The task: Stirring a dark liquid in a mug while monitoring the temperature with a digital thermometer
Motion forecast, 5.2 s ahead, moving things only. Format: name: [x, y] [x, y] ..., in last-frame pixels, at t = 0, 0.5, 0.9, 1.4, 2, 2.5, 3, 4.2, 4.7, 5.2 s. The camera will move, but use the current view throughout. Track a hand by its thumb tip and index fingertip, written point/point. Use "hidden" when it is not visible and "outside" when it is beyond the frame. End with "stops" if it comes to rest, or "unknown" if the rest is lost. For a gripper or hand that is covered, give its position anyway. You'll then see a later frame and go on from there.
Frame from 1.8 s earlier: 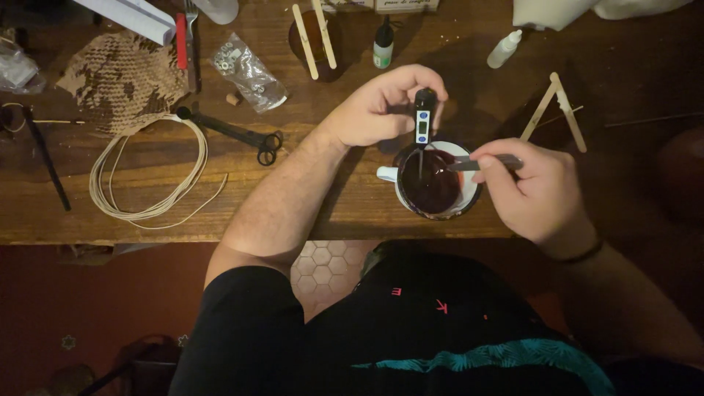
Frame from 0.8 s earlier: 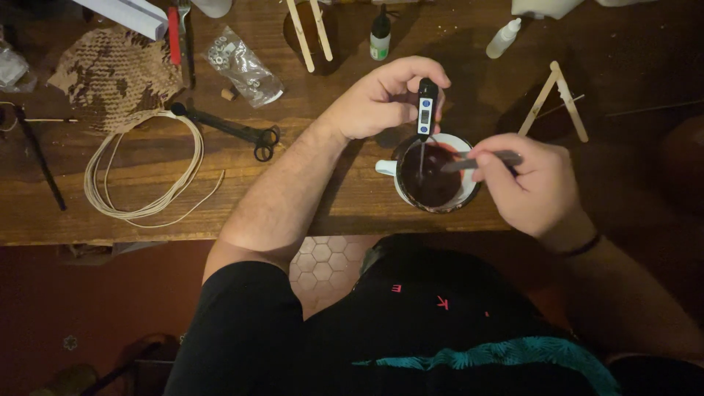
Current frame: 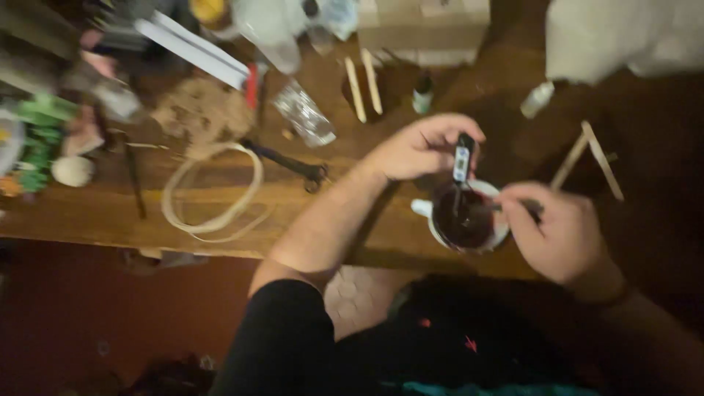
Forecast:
left hand: [460, 163]/[480, 139] [452, 156]/[470, 133] [452, 157]/[468, 136] [452, 157]/[472, 105] [450, 159]/[472, 105] [449, 161]/[473, 106] [448, 160]/[472, 107] [448, 161]/[473, 111] stops

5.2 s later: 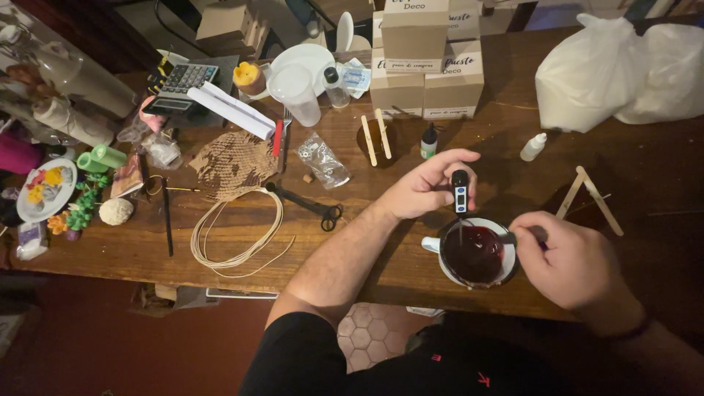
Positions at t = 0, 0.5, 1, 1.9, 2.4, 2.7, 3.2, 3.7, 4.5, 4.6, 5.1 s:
metal stirring spoon: [508, 238] [497, 241] [497, 251] [510, 246] [507, 240] [505, 245] [500, 236] [492, 248] [501, 234] [494, 242] [494, 248]
left hand: [456, 199]/[477, 157] [457, 199]/[477, 158] [456, 199]/[475, 159] [455, 201]/[477, 160] [457, 201]/[478, 160] [457, 202]/[478, 162] [456, 202]/[479, 162] [458, 208]/[483, 171] stops
right hand: [523, 234]/[516, 227] [512, 241]/[506, 233] [513, 246]/[510, 241] [523, 240]/[516, 238] [521, 234]/[513, 230] [523, 236]/[516, 234] [518, 233]/[509, 228] [506, 241]/[497, 238] [517, 232]/[509, 229] [507, 237]/[499, 235] [508, 239]/[499, 241]

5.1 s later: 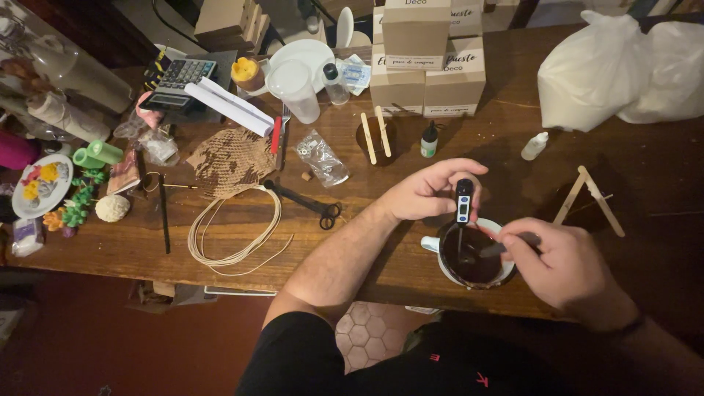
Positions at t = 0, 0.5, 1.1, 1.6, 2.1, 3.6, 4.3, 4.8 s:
metal stirring spoon: [495, 249] [499, 253] [501, 236] [492, 244] [492, 251] [506, 239] [504, 252] [508, 242]
right hand: [509, 239]/[499, 241] [515, 242]/[506, 244] [517, 234]/[508, 229] [505, 240]/[498, 235] [506, 246]/[500, 243] [522, 239]/[515, 235] [521, 245]/[512, 243] [525, 241]/[517, 236]

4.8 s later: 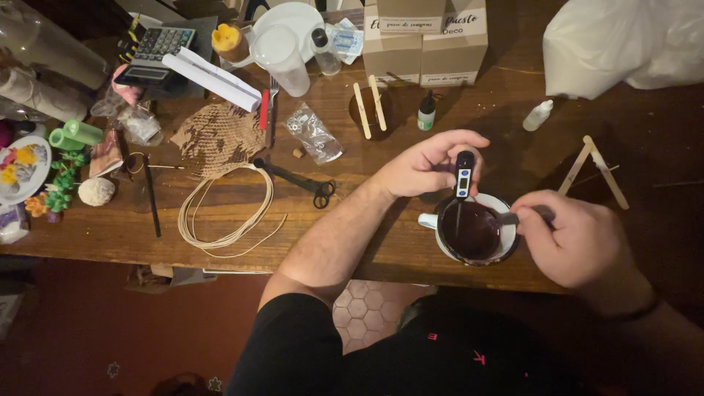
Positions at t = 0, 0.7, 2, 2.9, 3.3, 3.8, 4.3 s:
metal stirring spoon: [509, 218] [500, 233] [508, 223] [508, 225] [505, 225] stops
left hand: [459, 183]/[485, 143] [459, 183]/[484, 144] [461, 184]/[484, 145] [462, 176]/[486, 148] [462, 173]/[490, 147] [461, 171]/[482, 159] [459, 180]/[479, 172]
right hand: [526, 217]/[518, 211] [520, 224]/[508, 224] [524, 218]/[516, 219] [526, 215]/[517, 219] [524, 214]/[513, 216] [519, 220]/[511, 219] [519, 224]/[510, 222]

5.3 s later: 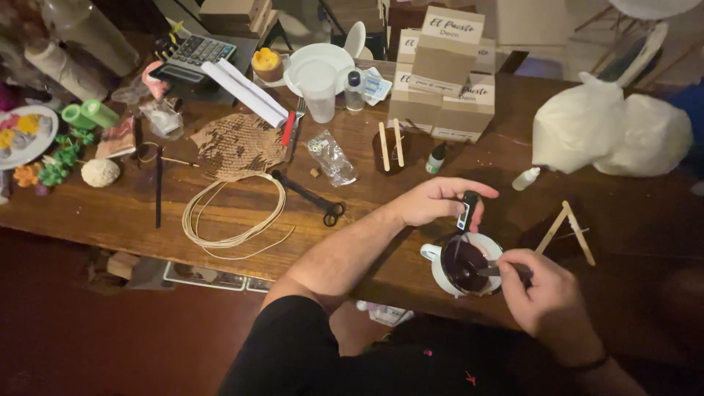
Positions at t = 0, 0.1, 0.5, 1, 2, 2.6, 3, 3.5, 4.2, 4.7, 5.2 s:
metal stirring spoon: [492, 271] [490, 272] [477, 271] [474, 269] stops
right hand: [506, 270]/[499, 266] [503, 266]/[496, 266] [491, 264]/[484, 266] [487, 263]/[482, 261] stops

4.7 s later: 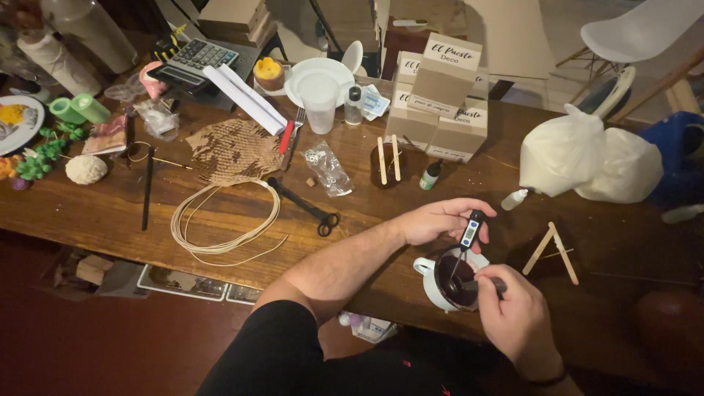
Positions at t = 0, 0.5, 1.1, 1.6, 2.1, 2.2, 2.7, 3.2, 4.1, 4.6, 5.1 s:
metal stirring spoon: [471, 285] [470, 285] [470, 284] [470, 285] [471, 286] [471, 286] [472, 286] [488, 281] [491, 269] [488, 267] [483, 275]
right hand: [486, 279]/[479, 280] [485, 277]/[478, 280] [486, 279]/[479, 281] [486, 279]/[478, 282] [487, 279]/[479, 280] [487, 279]/[480, 280] [487, 280]/[478, 281] [501, 280]/[495, 277] [508, 268]/[499, 267] [503, 266]/[496, 266] [497, 269]/[489, 270]

